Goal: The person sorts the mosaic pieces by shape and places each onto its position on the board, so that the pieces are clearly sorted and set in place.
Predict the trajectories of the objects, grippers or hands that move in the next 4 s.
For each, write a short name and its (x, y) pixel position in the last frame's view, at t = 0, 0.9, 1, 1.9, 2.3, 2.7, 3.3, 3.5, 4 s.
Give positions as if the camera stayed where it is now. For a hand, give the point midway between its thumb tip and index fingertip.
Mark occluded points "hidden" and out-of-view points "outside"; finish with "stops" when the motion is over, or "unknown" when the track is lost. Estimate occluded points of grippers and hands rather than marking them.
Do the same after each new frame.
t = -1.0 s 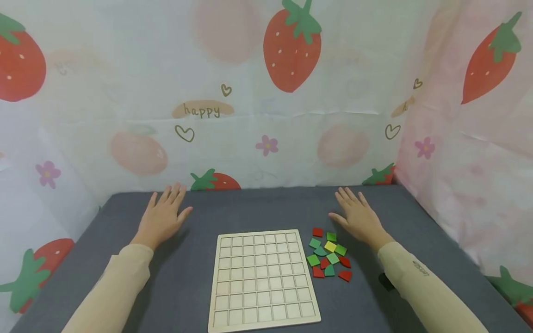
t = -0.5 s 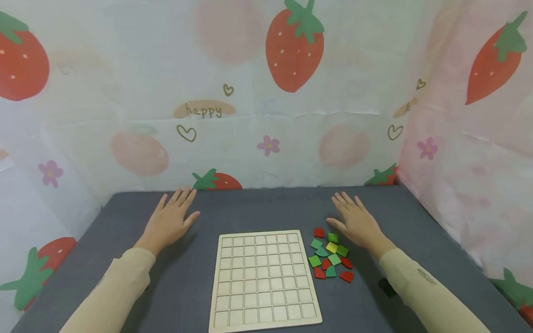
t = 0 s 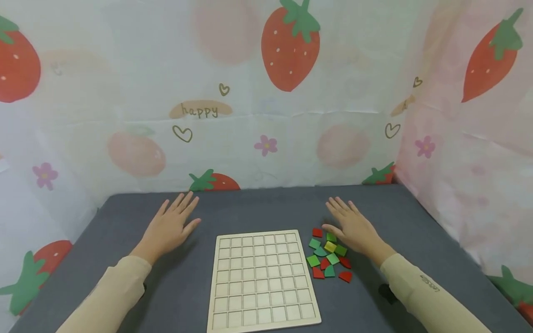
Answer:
left hand: (201, 207) (207, 218) (208, 220) (214, 232) (217, 239) (218, 245) stops

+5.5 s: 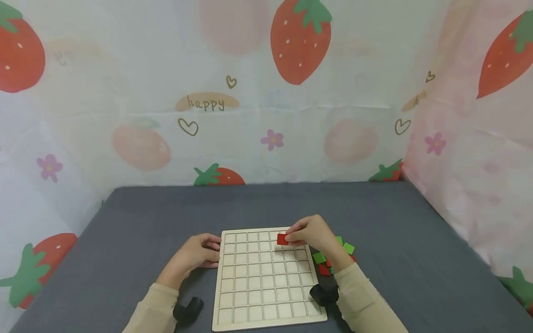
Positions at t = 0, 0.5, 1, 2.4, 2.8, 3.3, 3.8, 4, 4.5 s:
red square tile: (282, 240) (264, 238) (251, 243) (231, 255) (230, 257) stops
right hand: (282, 231) (265, 231) (252, 235) (234, 245) (233, 248) (233, 249) (233, 248) (238, 241) (271, 227)

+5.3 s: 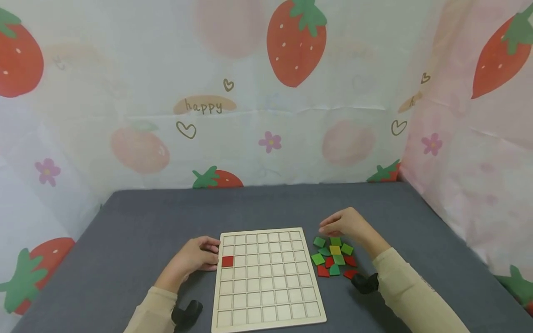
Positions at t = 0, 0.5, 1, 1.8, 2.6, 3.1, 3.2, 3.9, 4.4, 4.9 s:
lime green square tile: (336, 241) (336, 241) (336, 241) (334, 241) (334, 236) (313, 235) (307, 237) (284, 243) (267, 248) (254, 252)
right hand: (313, 224) (325, 226) (330, 230) (330, 237) (329, 230) (309, 228) (304, 229) (282, 235) (267, 239) (255, 244)

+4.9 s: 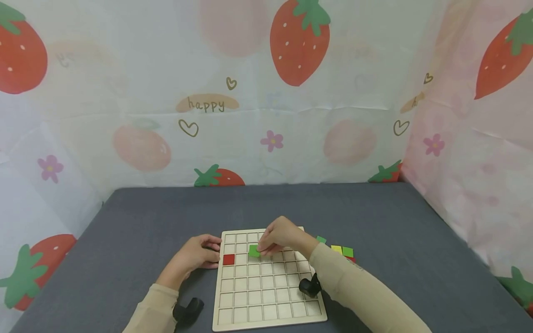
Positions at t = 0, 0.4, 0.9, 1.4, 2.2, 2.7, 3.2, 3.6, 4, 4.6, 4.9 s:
lime green square tile: (255, 251) (246, 255) (241, 258) stops
right hand: (256, 243) (247, 247) (242, 249) (244, 249) (262, 232) (293, 223) (307, 223) (312, 225) (313, 228) (313, 235) (313, 237)

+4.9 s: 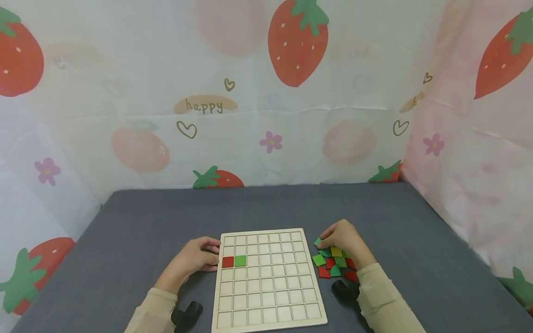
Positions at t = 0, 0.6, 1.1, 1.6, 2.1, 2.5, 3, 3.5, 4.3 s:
teal green square tile: (319, 243) (318, 241) (307, 240) (286, 243) (269, 249) (260, 252) (254, 256) stops
right hand: (312, 238) (312, 235) (303, 232) (283, 235) (267, 240) (259, 243) (253, 247) (251, 250) (254, 244)

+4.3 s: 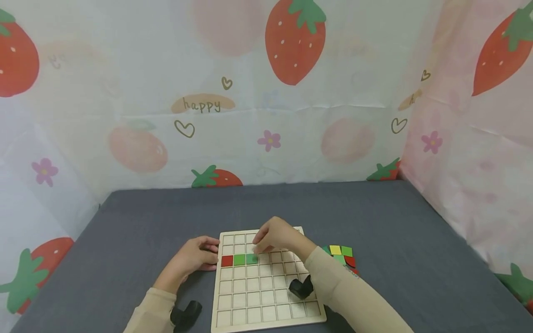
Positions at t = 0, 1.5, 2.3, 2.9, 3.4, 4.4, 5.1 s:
lime green square tile: (346, 251) (346, 251) (346, 251) (347, 250) (339, 245) (299, 252) (282, 252)
right hand: (253, 243) (323, 232) (342, 246) (342, 246) (334, 238) (297, 242) (281, 243)

